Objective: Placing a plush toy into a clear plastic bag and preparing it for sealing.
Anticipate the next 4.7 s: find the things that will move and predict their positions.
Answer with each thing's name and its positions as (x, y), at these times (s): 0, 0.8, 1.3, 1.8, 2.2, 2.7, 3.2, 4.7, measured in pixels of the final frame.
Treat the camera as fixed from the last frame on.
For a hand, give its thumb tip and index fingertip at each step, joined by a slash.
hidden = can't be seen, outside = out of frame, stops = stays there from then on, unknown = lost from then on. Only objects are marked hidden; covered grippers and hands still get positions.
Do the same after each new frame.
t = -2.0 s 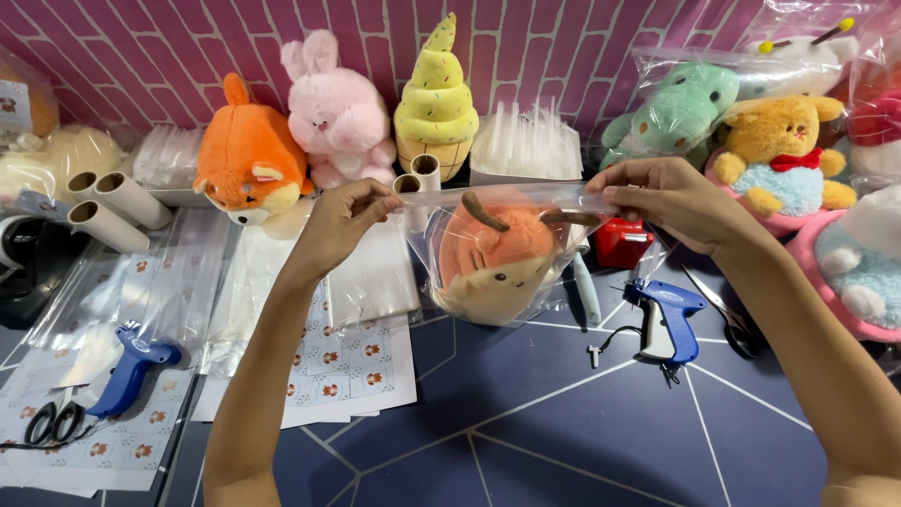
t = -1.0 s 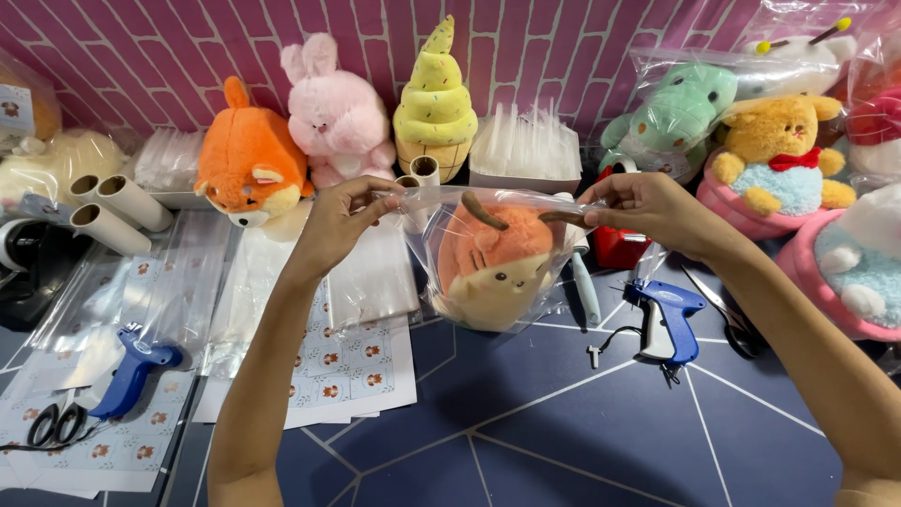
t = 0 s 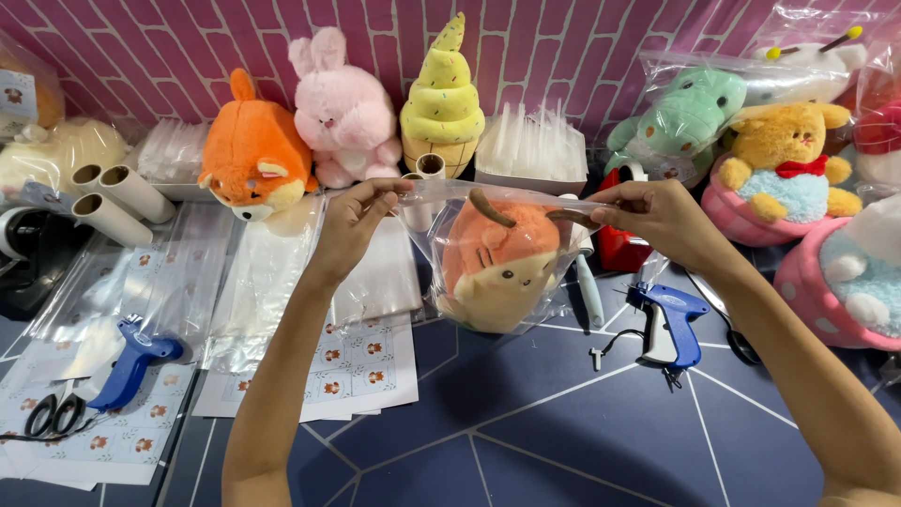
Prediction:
orange snail plush in clear plastic bag: (500, 259) (500, 261) (499, 255) (506, 266) (496, 285) (494, 289) (485, 307) (486, 261)
left hand: (397, 192)/(411, 181) (404, 199)/(404, 191) (403, 182)/(400, 179) (432, 160)/(428, 156) (551, 284)/(570, 253) (497, 318)/(507, 309) (425, 312)/(446, 305) (403, 200)/(424, 205)
right hand: (595, 217)/(587, 203) (593, 208)/(586, 200) (594, 199)/(586, 194) (600, 236)/(594, 234) (554, 271)/(548, 260) (569, 293)/(535, 313) (585, 184)/(590, 202) (620, 193)/(635, 180)

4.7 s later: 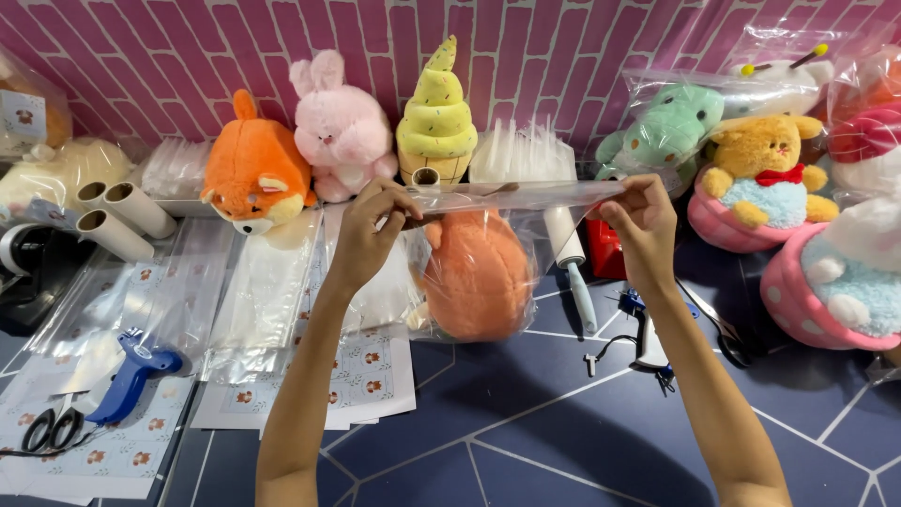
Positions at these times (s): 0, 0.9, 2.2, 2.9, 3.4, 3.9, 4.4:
orange snail plush in clear plastic bag: (479, 268) (476, 267) (481, 269) (482, 264) (483, 251) (492, 220) (493, 224)
left hand: (399, 211)/(419, 215) (398, 198)/(401, 178) (390, 201)/(393, 187) (396, 197)/(400, 184) (394, 179)/(398, 184) (411, 155)/(415, 158) (412, 150)/(417, 153)
right hand: (605, 202)/(619, 190) (583, 196)/(582, 188) (595, 191)/(587, 199) (586, 195)/(577, 183) (592, 166)/(589, 159) (604, 151)/(602, 156) (601, 156)/(601, 148)

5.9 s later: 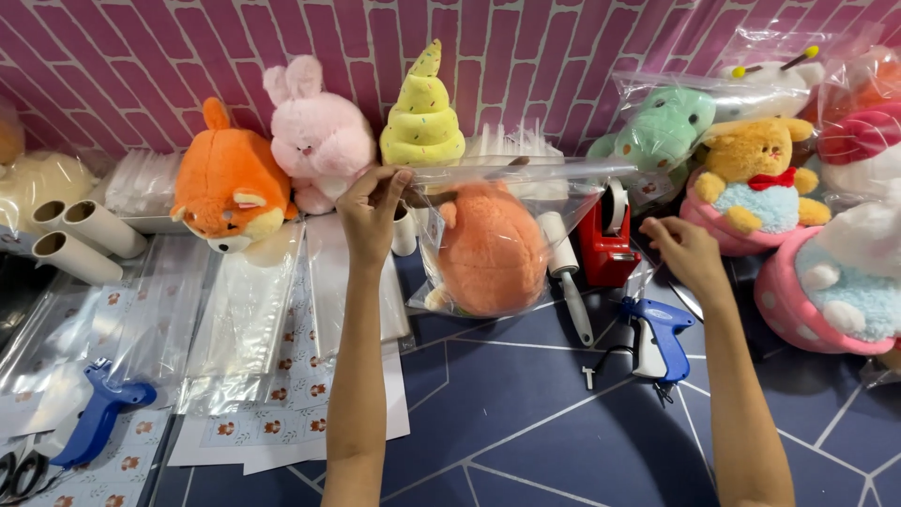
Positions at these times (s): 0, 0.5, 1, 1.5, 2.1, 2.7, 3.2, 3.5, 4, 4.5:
piece of clear tape: hidden hidden (622, 254) (624, 255) (596, 238) hidden hidden hidden hidden hidden
right hand: (642, 221)/(642, 224) (628, 238)/(625, 249) (623, 256)/(619, 266) (627, 269)/(625, 273) (606, 239)/(607, 230) (458, 169)/(396, 112) (409, 191)/(346, 128) (418, 196)/(340, 143) (421, 186)/(409, 130) (420, 191)/(447, 184)

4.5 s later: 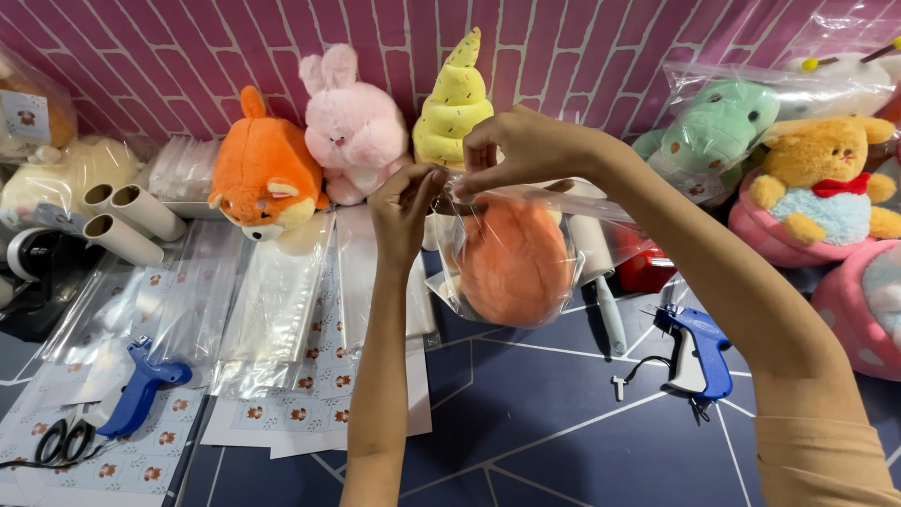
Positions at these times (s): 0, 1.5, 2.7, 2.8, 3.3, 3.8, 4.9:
left hand: (442, 171)/(445, 173) (434, 173)/(437, 175) (574, 184)/(578, 163) (573, 185)/(578, 161) (565, 184)/(572, 157) (555, 180)/(561, 167) (555, 172)/(549, 170)
right hand: (456, 192)/(484, 184) (668, 189)/(651, 174) (674, 186)/(645, 188) (659, 184)/(635, 181) (644, 168)/(636, 157) (649, 161)/(648, 163) (630, 170)/(626, 152)

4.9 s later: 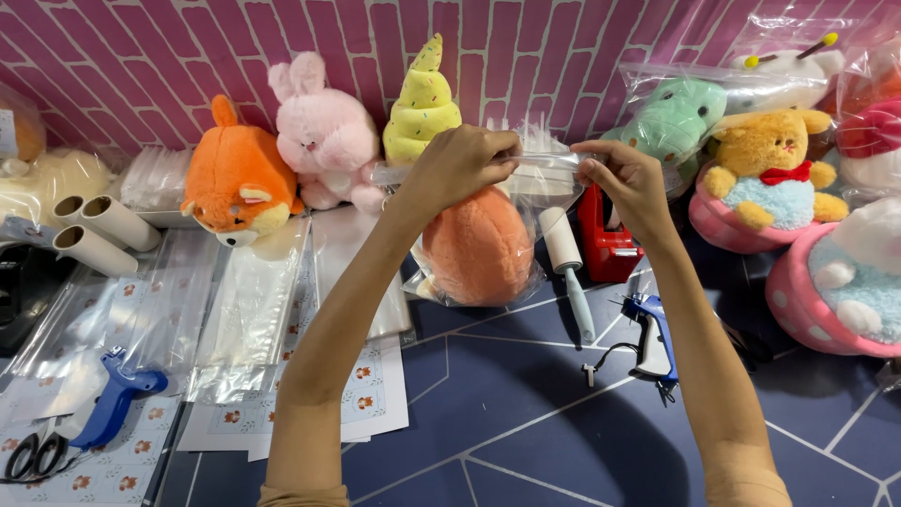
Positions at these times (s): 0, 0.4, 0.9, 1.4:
right hand: (582, 163)/(578, 146) (572, 171)/(573, 144) (581, 166)/(579, 164) (572, 163)/(570, 163)

